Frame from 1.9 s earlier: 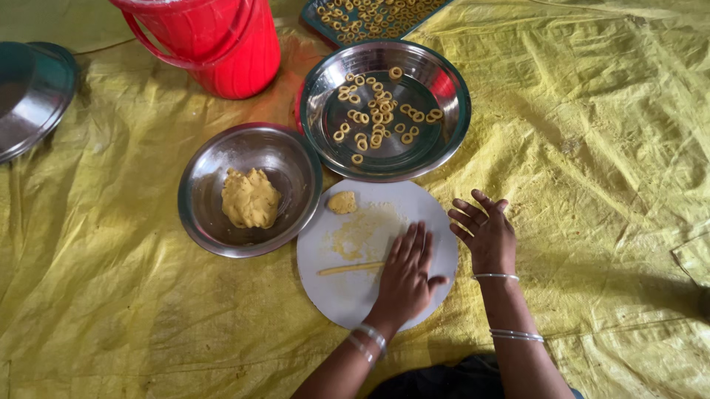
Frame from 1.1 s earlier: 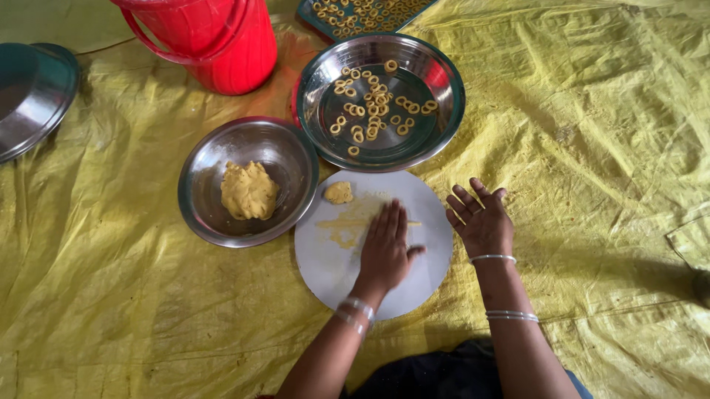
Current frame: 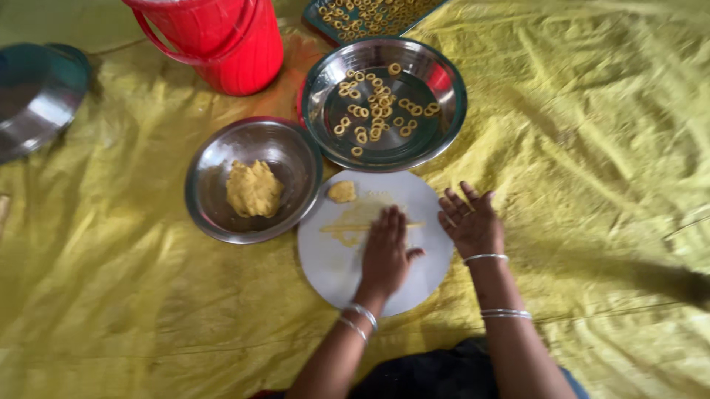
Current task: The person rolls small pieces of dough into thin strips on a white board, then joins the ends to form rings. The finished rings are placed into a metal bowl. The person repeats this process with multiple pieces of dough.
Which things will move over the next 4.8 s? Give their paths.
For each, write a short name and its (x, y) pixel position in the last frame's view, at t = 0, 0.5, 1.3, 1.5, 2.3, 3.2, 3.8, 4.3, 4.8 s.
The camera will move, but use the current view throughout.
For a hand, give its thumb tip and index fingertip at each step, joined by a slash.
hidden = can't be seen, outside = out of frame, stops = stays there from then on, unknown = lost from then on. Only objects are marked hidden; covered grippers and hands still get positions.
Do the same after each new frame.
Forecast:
thin yellow dough strip: (373, 227) (377, 235) (378, 222) (379, 238) (379, 217) (380, 226) (380, 219) (383, 230) (386, 233)
left hand: (428, 252)/(401, 211) (412, 268)/(384, 227) (408, 254)/(392, 210) (421, 284)/(401, 238) (427, 241)/(409, 202) (438, 249)/(417, 211) (439, 244)/(421, 202) (449, 260)/(430, 216) (455, 258)/(434, 216)

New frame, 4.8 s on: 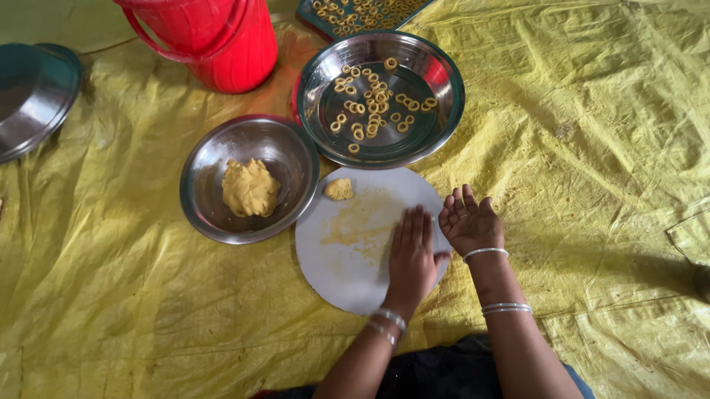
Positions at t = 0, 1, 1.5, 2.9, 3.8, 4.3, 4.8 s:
thin yellow dough strip: (379, 233) (377, 226) (377, 227) (376, 220) (381, 240) (363, 239) (368, 241)
left hand: (449, 256)/(427, 214) (401, 256)/(376, 216) (413, 258)/(383, 217) (434, 243)/(406, 203) (350, 253)/(339, 227) (324, 241)/(319, 235) (349, 245)/(352, 240)
right hand: (490, 199)/(465, 189) (490, 201)/(467, 188) (489, 201)/(467, 188) (486, 201)/(464, 187) (436, 198)/(430, 190) (403, 247)/(403, 233) (397, 241)/(399, 239)

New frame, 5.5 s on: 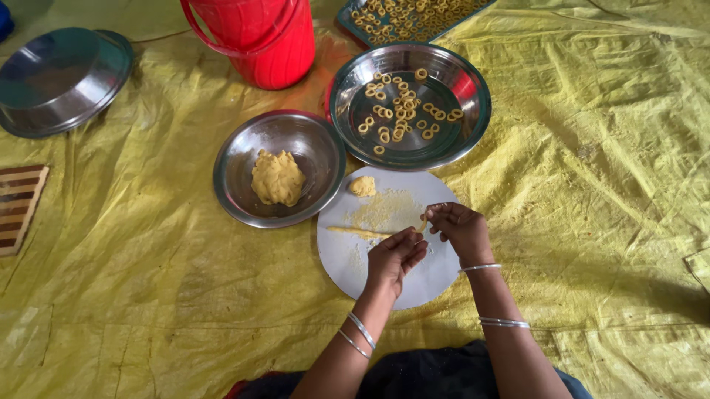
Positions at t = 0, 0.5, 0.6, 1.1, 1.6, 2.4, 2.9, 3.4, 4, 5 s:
thin yellow dough strip: (379, 235) (375, 230) (375, 230) (369, 229) (375, 233) (375, 220) (378, 217) (371, 238) (381, 217) (383, 216)
small yellow dough ring: (422, 226) (414, 227) (414, 230) (417, 240) (404, 216) (435, 86) stops
left hand: (411, 236)/(414, 232) (407, 224)/(410, 225) (407, 225)/(410, 227) (410, 239)/(405, 222) (402, 214)/(404, 207) (425, 237)/(405, 201) (434, 236)/(411, 200) (430, 234)/(407, 190) (446, 195)/(427, 152) (450, 199)/(434, 153)
right hand: (429, 214)/(430, 212) (421, 226)/(421, 220) (421, 229)/(423, 223) (418, 231)/(415, 200) (437, 225)/(436, 209) (444, 221)/(439, 207) (443, 220)/(438, 205) (443, 217)/(438, 203) (464, 207)/(464, 191) (491, 197)/(509, 188)

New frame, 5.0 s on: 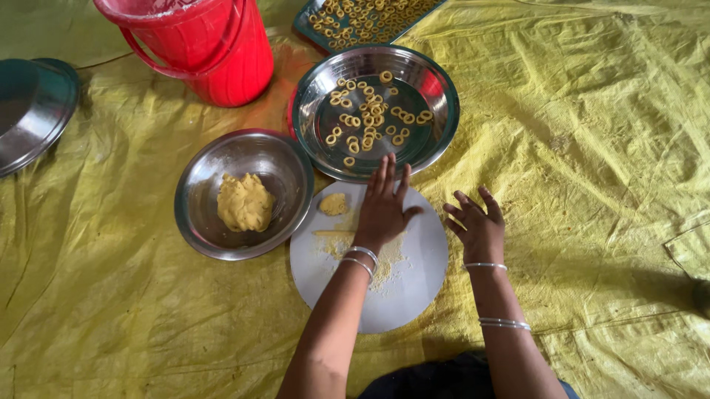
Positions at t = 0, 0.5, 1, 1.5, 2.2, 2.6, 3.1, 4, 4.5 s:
thin yellow dough strip: (357, 233) (359, 245) (366, 248) (363, 250) (368, 252) (374, 252) (372, 248) (377, 239) (379, 239)
left hand: (424, 209)/(403, 163) (416, 259)/(388, 212) (429, 262)/(401, 214) (407, 283)/(377, 232) (410, 279)/(381, 228) (411, 283)/(385, 234) (397, 262)/(366, 221) (382, 261)/(354, 222) (386, 260)/(357, 223)
right hand: (466, 203)/(484, 191) (468, 206)/(474, 190) (478, 202)/(471, 188) (464, 208)/(469, 192) (458, 209)/(462, 193) stops

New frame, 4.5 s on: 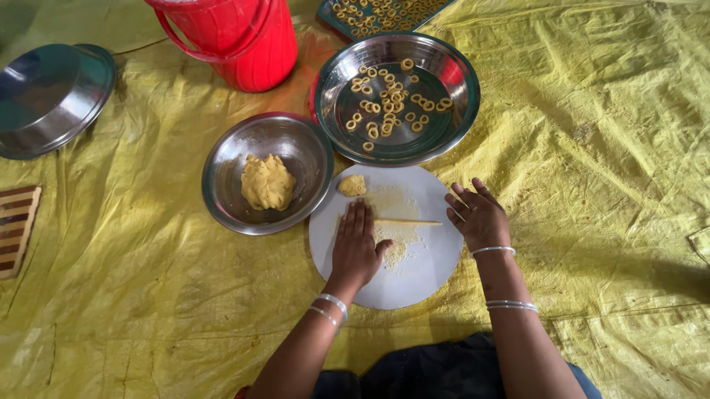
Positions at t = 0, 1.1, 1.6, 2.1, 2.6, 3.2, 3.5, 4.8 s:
thin yellow dough strip: (389, 222) (390, 221) (386, 223) (386, 221) (384, 227) (387, 229) (387, 240) (380, 221)
left hand: (395, 241)/(367, 205) (411, 237)/(384, 202) (382, 240)/(357, 207) (379, 239)/(357, 204) (373, 253)/(348, 217) (384, 256)/(364, 215) (396, 276)/(379, 236) (445, 198)/(418, 156)
right hand: (468, 193)/(473, 181) (464, 195)/(467, 183) (467, 192)/(465, 183) (465, 193)/(464, 185) (462, 191)/(458, 184) (467, 193)/(463, 187) (461, 192)/(458, 186) (481, 188)/(479, 181)

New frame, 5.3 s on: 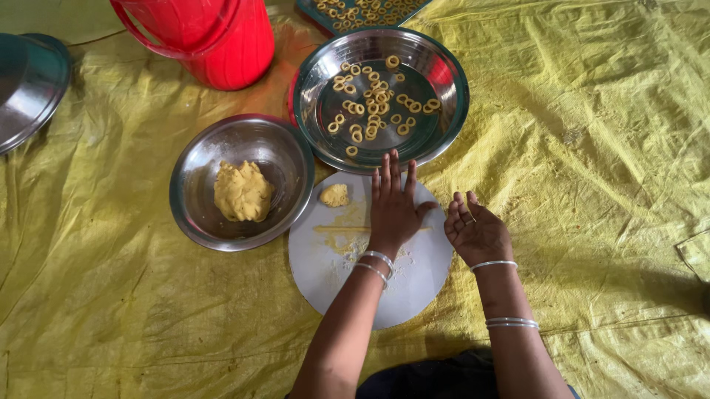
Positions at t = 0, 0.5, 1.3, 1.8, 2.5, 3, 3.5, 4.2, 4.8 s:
thin yellow dough strip: (372, 228) (374, 254) (375, 234) (370, 258) (374, 254) (377, 260) (373, 239) (376, 227) (387, 238)
left hand: (440, 203)/(411, 157) (448, 250)/(419, 202) (431, 205)/(408, 158) (429, 249)/(406, 201) (466, 229)/(440, 183) (476, 251)/(458, 200) (429, 219)/(407, 171) (422, 216)/(402, 175) (380, 209)/(379, 211)
right hand: (474, 199)/(469, 194) (472, 198)/(468, 194) (473, 198)/(468, 195) (468, 201)/(463, 195) (503, 202)/(498, 193) (493, 204)/(485, 196) (496, 205)/(490, 199) (488, 206)/(486, 200) (419, 241)/(422, 231)

